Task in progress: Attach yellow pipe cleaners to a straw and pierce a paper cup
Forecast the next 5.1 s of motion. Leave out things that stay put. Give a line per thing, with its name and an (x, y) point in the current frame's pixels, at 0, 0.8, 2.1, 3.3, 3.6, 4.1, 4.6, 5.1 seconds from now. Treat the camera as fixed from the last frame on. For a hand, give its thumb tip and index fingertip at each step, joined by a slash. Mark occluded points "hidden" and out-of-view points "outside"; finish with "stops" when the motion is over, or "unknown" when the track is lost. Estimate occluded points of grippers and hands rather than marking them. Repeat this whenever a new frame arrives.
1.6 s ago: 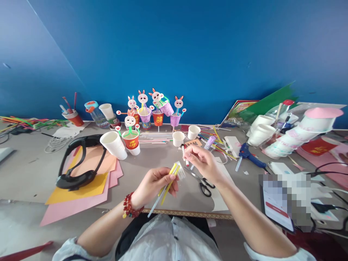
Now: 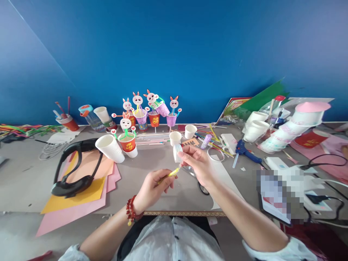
bundle of yellow and white straws: (162, 181) (161, 178) (161, 173) (158, 175) (156, 178) (156, 179) (157, 181) (156, 185)
roll of clear tape: (178, 153) (181, 148) (179, 175) (179, 177) (180, 175) (181, 176) (180, 176) (176, 174)
left hand: (174, 176)/(176, 181) (165, 166)/(171, 169) (169, 170)/(173, 175) (162, 172)/(168, 177) (161, 174)/(166, 178) (160, 177)/(167, 180) (160, 175)/(166, 178) (160, 171)/(166, 176)
right hand: (178, 152)/(181, 155) (188, 146)/(186, 152) (171, 167)/(175, 167) (179, 173)/(177, 175) (179, 172)/(178, 175) (179, 173)/(179, 176) (181, 173)/(180, 178) (177, 171)/(177, 174)

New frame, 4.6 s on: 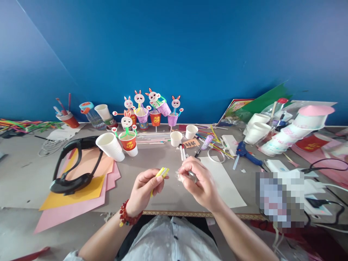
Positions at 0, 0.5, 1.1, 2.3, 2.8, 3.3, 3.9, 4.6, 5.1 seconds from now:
roll of clear tape: (181, 177) (177, 175) (175, 177) (172, 174) (170, 176) (174, 174) (168, 177) (167, 175) (168, 172)
black-handled scissors: hidden hidden hidden (200, 178) (200, 178) (200, 178) (200, 178) (202, 182) (187, 171)
left hand: (161, 175)/(166, 178) (161, 171)/(166, 176) (165, 170)/(165, 173) (162, 169)/(159, 176) (161, 167)/(157, 173) (160, 164)/(157, 171) (165, 167)/(164, 171) (166, 166)/(165, 167) (168, 161)/(169, 165)
right hand: (182, 174)/(182, 178) (178, 171)/(178, 175) (174, 173)/(177, 175) (175, 175)/(174, 179) (169, 179)/(170, 173) (174, 176)/(177, 175) (205, 170)/(203, 171) (208, 184)/(210, 184) (192, 178)/(192, 171)

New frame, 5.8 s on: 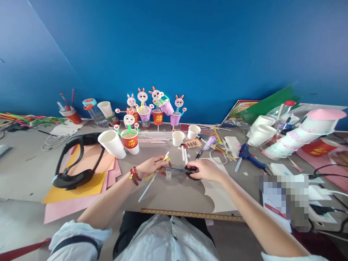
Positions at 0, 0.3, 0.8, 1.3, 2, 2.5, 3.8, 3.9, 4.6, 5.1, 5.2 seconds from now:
black-handled scissors: (185, 170) (186, 172) (186, 174) (186, 174) (196, 184) (188, 187) stops
left hand: (171, 162)/(172, 166) (171, 163)/(172, 167) (172, 163)/(174, 168) (173, 162)/(171, 165) (171, 163)/(170, 165) (171, 163)/(171, 165) (165, 158)/(162, 158) (165, 158)/(162, 158) (164, 160)/(164, 162) (164, 163)/(164, 167) (167, 169)/(166, 170)
right hand: (189, 177)/(190, 172) (189, 178)/(191, 174) (187, 183)/(191, 176) (189, 178)/(193, 177) (199, 189)/(199, 187) (173, 165)/(175, 170) (238, 221)/(240, 238) (237, 220)/(239, 236) (177, 180)/(180, 174) (177, 182)/(177, 181) (176, 182)/(176, 181)

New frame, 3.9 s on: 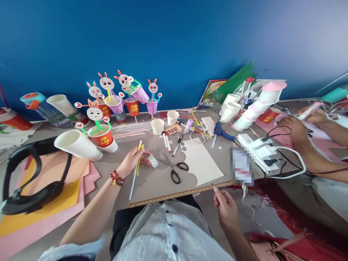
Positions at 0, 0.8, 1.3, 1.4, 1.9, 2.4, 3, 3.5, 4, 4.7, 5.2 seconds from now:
bundle of yellow and white straws: (136, 167) (134, 169) (133, 168) (134, 169) (136, 170) (136, 173) (133, 175) (133, 176) (134, 175) (134, 176) (134, 171)
roll of clear tape: (153, 162) (156, 166) (156, 165) (155, 164) (156, 162) (154, 162) (153, 160) (154, 166) (154, 168) (154, 169) (153, 163)
left hand: (146, 149)/(144, 150) (143, 152)/(143, 154) (142, 155)/(144, 159) (147, 161)/(146, 161) (150, 163)/(148, 166) (150, 166)/(151, 160) (147, 167)/(148, 164) (139, 169)/(151, 161) (145, 169)/(150, 168) (147, 171)/(154, 168) (145, 167)/(147, 166)
right hand: (215, 187)/(218, 199) (160, 169)/(161, 162) (159, 171)/(160, 170) (158, 171)/(159, 170) (158, 171)/(157, 169) (157, 171)/(155, 169) (155, 170)/(152, 168) (156, 174)/(154, 171) (155, 178)/(155, 175) (157, 181)/(156, 177) (156, 173)/(155, 170)

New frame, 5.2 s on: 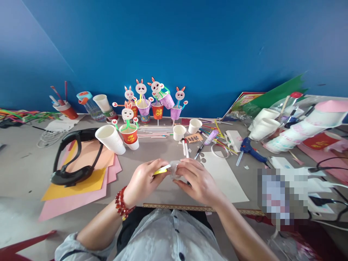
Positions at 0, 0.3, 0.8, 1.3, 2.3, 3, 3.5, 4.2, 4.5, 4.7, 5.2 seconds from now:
bundle of yellow and white straws: (156, 173) (159, 173) (153, 179) (157, 176) (156, 173) (163, 184) (166, 191) (164, 188) (165, 187) (166, 188) (163, 185)
roll of clear tape: (175, 169) (176, 170) (179, 180) (183, 180) (177, 172) (186, 153) (181, 149) (178, 150) (179, 151) (180, 152) (182, 153)
left hand: (167, 171)/(168, 171) (164, 171)/(167, 172) (167, 167)/(164, 172) (174, 185)/(178, 172) (169, 164)/(175, 162) (174, 173)/(176, 181) (178, 173)/(178, 182) (175, 169)/(179, 178) (176, 170)/(180, 181) (175, 171)/(181, 181) (171, 167)/(170, 179)
right hand: (176, 179)/(176, 177) (176, 179)/(175, 176) (187, 186)/(184, 183) (188, 168)/(183, 175) (178, 176)/(180, 174) (188, 160)/(188, 156) (177, 161)/(184, 151) (174, 164)/(180, 151) (175, 165)/(181, 153) (176, 166)/(181, 154) (180, 166)/(183, 155)

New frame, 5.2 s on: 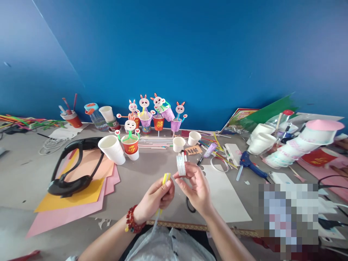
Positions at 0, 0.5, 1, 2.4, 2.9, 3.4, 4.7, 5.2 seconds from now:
bundle of yellow and white straws: (162, 198) (156, 180) (156, 180) (155, 188) (157, 197) (158, 197) (158, 199) (158, 201)
roll of clear tape: (181, 165) (179, 171) (176, 174) (184, 198) (183, 188) stops
left hand: (170, 180)/(169, 192) (168, 175)/(167, 174) (167, 173)/(167, 176) (168, 180)/(168, 182) (167, 183)/(167, 193) (169, 183)/(167, 193) (170, 185)/(167, 199) (171, 188)/(167, 202)
right hand: (179, 179)/(182, 168) (181, 183)/(179, 176) (177, 186)/(176, 179) (179, 188)/(180, 190) (174, 183)/(175, 186) (172, 179)/(174, 182) (169, 181)/(171, 176) (171, 182)/(173, 184)

